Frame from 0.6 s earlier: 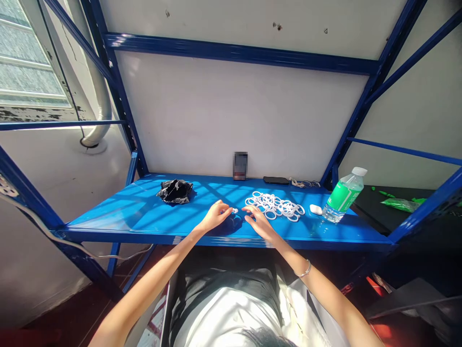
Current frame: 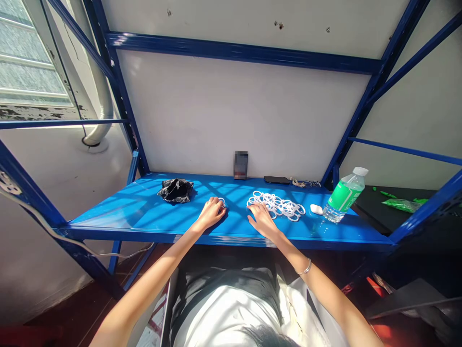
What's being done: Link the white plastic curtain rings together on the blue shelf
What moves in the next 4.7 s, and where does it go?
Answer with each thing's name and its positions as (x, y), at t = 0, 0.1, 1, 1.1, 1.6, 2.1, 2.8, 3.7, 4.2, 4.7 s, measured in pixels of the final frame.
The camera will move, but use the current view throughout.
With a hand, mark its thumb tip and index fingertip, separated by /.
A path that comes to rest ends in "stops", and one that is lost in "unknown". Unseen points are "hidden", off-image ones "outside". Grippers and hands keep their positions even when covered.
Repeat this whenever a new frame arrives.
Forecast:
white plastic curtain ring: (250, 202) (248, 206) (240, 213) (240, 213) (242, 220) (243, 225) (241, 211) (221, 202) stops
left hand: (225, 207)/(223, 209) (224, 208)/(222, 208) (240, 215)/(238, 216) (241, 215)/(239, 215) (244, 220)/(243, 223) (246, 226)/(239, 233) (240, 209)/(234, 219) (242, 218)/(238, 219) (244, 220)/(239, 220) (240, 217)/(241, 219)
right hand: (249, 215)/(245, 208) (249, 216)/(243, 210) (246, 226)/(238, 228) (247, 223)/(240, 223) (245, 221)/(245, 223) (243, 235)/(253, 234) (247, 217)/(244, 212) (242, 228)/(237, 229) (243, 229)/(238, 232) (245, 219)/(244, 220)

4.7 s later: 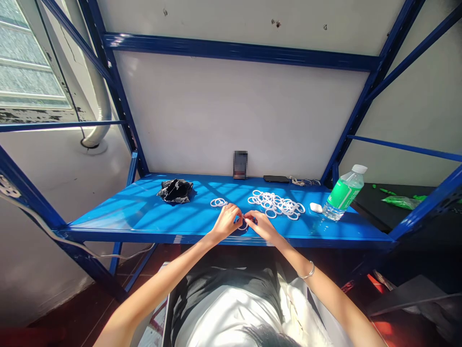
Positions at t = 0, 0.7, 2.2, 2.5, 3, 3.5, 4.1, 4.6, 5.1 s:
white plastic curtain ring: (243, 225) (244, 222) (225, 200) (225, 200) (225, 200) (225, 200) (225, 200) hidden hidden
white plastic curtain ring: hidden hidden (241, 209) (244, 209) (245, 219) (246, 224) (238, 203) (227, 199) (227, 199)
white plastic curtain ring: hidden hidden hidden hidden (252, 200) (252, 200) (252, 200) (252, 201) (241, 217)
left hand: (240, 217)/(240, 219) (247, 216)/(239, 227) (241, 210)/(241, 211) (245, 212)/(244, 217) (246, 218)/(243, 225) (247, 222)/(238, 232) (238, 206)/(238, 212) (226, 206)/(229, 203) (238, 217)/(242, 213)
right hand: (245, 219)/(244, 219) (243, 224)/(251, 231) (249, 222)/(238, 221) (250, 218)/(247, 216) (246, 220)/(245, 218) (247, 232)/(251, 234) (249, 215)/(244, 207) (244, 214)/(246, 201) (244, 223)/(238, 223)

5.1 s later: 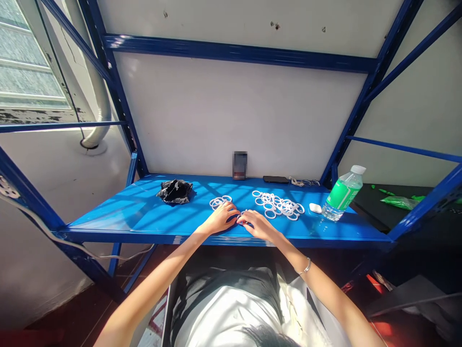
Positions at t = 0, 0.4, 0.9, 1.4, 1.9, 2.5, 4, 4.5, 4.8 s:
left hand: (238, 217)/(241, 214) (241, 219)/(241, 217) (241, 216)/(239, 218) (246, 224)/(243, 227) (246, 226)/(246, 232) (244, 222)/(238, 231) (244, 213)/(244, 218) (245, 215)/(238, 225) (246, 217)/(239, 227)
right hand: (243, 224)/(237, 224) (242, 223)/(239, 225) (244, 221)/(245, 218) (248, 221)/(245, 223) (242, 223)/(243, 232) (244, 220)/(245, 228) (249, 216)/(245, 212) (244, 218)/(250, 226) (245, 221)/(252, 229)

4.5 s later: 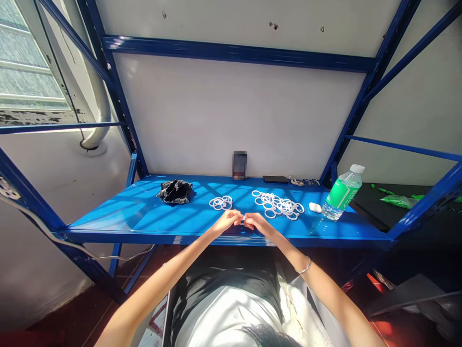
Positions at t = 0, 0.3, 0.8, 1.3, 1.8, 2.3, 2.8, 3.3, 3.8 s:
white plastic curtain ring: (243, 219) (244, 220) (244, 221) (245, 221) (237, 205) (222, 203) hidden hidden hidden
white plastic curtain ring: (270, 214) (270, 214) (270, 214) (270, 214) (261, 216) (253, 218) (245, 219) (249, 213) (247, 216)
left hand: (245, 215)/(237, 225) (245, 217)/(239, 227) (246, 217)/(235, 227) (245, 216)/(235, 224) (236, 206)/(235, 214) (224, 204)/(223, 198) (245, 210)/(243, 218) (248, 212)/(248, 220) (249, 212)/(245, 225)
right hand: (244, 218)/(249, 226) (245, 221)/(251, 228) (244, 222)/(254, 229) (246, 221)/(256, 229) (253, 215)/(248, 209) (261, 211)/(255, 206) (246, 220)/(241, 216) (249, 211)/(248, 207) (248, 215)/(247, 215)

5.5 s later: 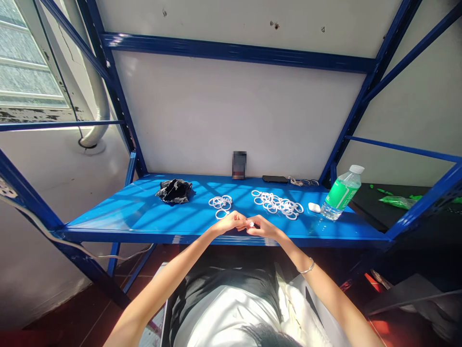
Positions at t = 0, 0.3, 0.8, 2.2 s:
left hand: (252, 223)/(237, 228) (252, 223)/(239, 231) (252, 224)/(237, 228) (241, 211)/(241, 211)
right hand: (246, 230)/(250, 233) (248, 231)/(255, 231) (249, 232)/(255, 232) (249, 216)/(242, 215)

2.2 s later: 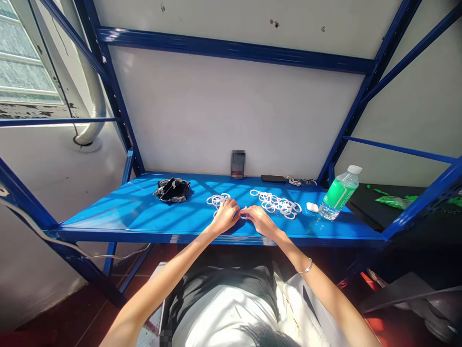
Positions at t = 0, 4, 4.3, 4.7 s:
white plastic curtain ring: hidden (245, 210) (248, 211) (249, 219)
left hand: (240, 211)/(240, 211) (241, 211)/(242, 215) (244, 212)/(244, 217) (247, 213)/(237, 229)

